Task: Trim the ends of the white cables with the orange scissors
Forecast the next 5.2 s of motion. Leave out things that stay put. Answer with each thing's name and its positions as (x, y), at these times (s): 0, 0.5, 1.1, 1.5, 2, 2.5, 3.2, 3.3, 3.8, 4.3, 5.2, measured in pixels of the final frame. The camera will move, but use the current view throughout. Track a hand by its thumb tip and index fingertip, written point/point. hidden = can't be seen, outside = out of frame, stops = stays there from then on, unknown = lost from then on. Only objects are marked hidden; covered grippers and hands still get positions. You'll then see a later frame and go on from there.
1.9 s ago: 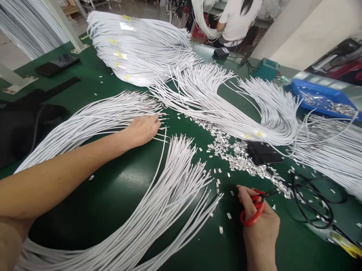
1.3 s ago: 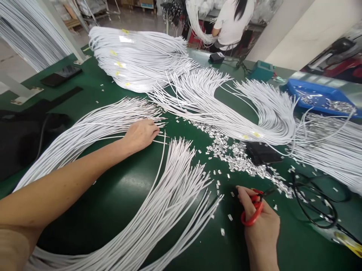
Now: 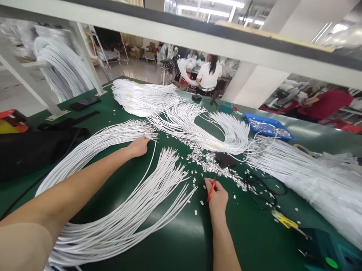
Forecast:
orange-handled scissors: (213, 188) (211, 189) (210, 187) (211, 188) (210, 186) (210, 191) (193, 192) (192, 192) stops
small bunch of white cables: (171, 212) (171, 212) (164, 217) (161, 213) (160, 203) (165, 197) (158, 197) stops
left hand: (149, 147)/(152, 143) (169, 194)/(168, 166) (169, 226)/(168, 200) (161, 220)/(167, 211) (193, 190)/(189, 190) (196, 191)/(190, 187) (190, 183)/(184, 179) stops
right hand: (206, 178)/(206, 181) (207, 180)/(205, 181) (206, 182)/(203, 182) (205, 182)/(203, 183) (201, 178)/(198, 183) (198, 183)/(196, 185) (186, 187)/(188, 192) (185, 187)/(189, 195) stops

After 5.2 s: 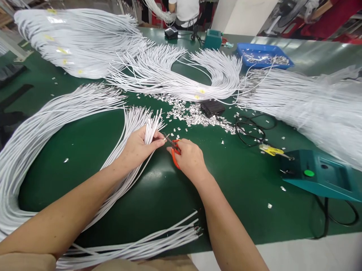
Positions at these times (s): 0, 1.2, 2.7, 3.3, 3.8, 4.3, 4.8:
orange-handled scissors: (175, 148) (186, 143) (178, 147) (176, 147) (176, 148) (177, 148) (187, 144)
right hand: (170, 148)/(175, 153) (172, 137)/(172, 142) (171, 146)/(175, 150) (172, 147)/(177, 153) (172, 147)/(178, 154) (171, 148)/(178, 155) (171, 139)/(170, 140)

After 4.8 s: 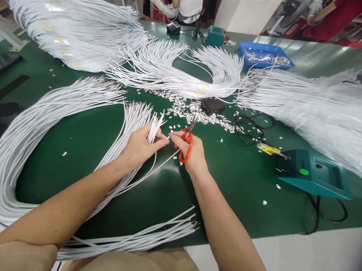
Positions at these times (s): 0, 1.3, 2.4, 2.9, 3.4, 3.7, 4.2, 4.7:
orange-handled scissors: (187, 140) (200, 136) (177, 143) (177, 144) (184, 143) (188, 139) (186, 139) (189, 140)
small bunch of white cables: (137, 160) (143, 160) (137, 160) (137, 161) (136, 159) (138, 161) (142, 164) (144, 162)
left hand: (168, 140)/(162, 138) (171, 142)/(168, 140) (167, 139)/(159, 138) (168, 139)/(157, 139) (167, 138)/(158, 137) (168, 141)/(161, 140) (172, 142)/(160, 143) (172, 144)/(171, 142)
right hand: (171, 135)/(170, 135) (188, 128)/(183, 128) (172, 144)/(180, 151) (173, 143)/(178, 151) (173, 139)/(176, 145) (172, 134)/(170, 135) (171, 135)/(170, 136) (177, 130)/(176, 132)

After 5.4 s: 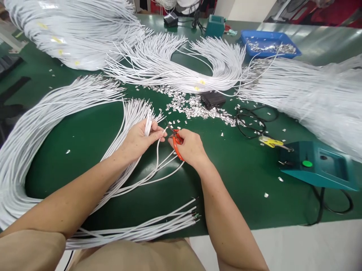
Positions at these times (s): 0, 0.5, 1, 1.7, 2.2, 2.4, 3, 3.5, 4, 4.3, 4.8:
orange-handled scissors: (176, 139) (176, 140) (183, 139) (183, 136) (186, 132) (182, 135) (173, 137) (175, 137) (180, 136) (177, 138) (183, 135)
left hand: (166, 133)/(156, 130) (165, 134)/(157, 131) (165, 134)/(155, 133) (164, 134)/(155, 135) (167, 132)/(155, 133) (169, 133)/(157, 133) (165, 131)/(167, 121) (165, 131)/(167, 126) (166, 132)/(166, 126) (166, 134)/(163, 135) (170, 136)/(169, 128)
right hand: (172, 139)/(177, 145) (171, 140)/(177, 146) (170, 136)/(172, 139) (168, 131)/(168, 134) (172, 125)/(170, 127) (167, 128)/(167, 130) (174, 135)/(175, 141) (176, 135)/(178, 139) (173, 133)/(179, 138) (177, 135)/(179, 139) (169, 129)/(169, 135)

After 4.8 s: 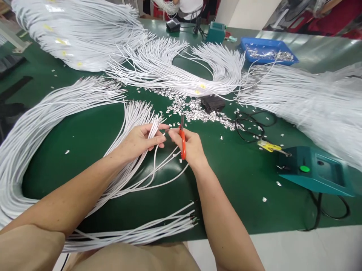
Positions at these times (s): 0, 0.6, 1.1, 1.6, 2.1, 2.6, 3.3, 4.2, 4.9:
orange-handled scissors: (183, 138) (193, 135) (174, 143) (174, 142) (185, 136) (183, 137) (181, 139) (182, 140) (174, 142)
left hand: (170, 139)/(169, 130) (168, 140)/(166, 134) (168, 135)/(158, 133) (165, 136)/(157, 136) (166, 137)/(157, 135) (168, 137)/(159, 139) (166, 135)/(165, 133) (166, 134)/(166, 128) (167, 134)/(165, 133)
right hand: (170, 132)/(169, 137) (182, 125)/(180, 128) (175, 142)/(176, 147) (173, 143)/(176, 149) (170, 133)/(170, 135) (169, 134)/(167, 135) (168, 134)/(171, 137) (170, 134)/(171, 140) (172, 141)/(176, 148)

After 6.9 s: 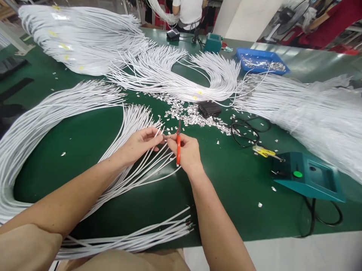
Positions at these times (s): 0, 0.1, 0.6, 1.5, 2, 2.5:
orange-handled scissors: (179, 145) (185, 141) (179, 141) (171, 144) stops
left hand: (165, 138)/(163, 137) (166, 140)/(163, 139) (166, 144)/(157, 138) (163, 139)/(155, 135) stops
right hand: (169, 137)/(166, 137) (174, 133)/(171, 132) (165, 136)/(164, 138) (168, 143)/(172, 148) stops

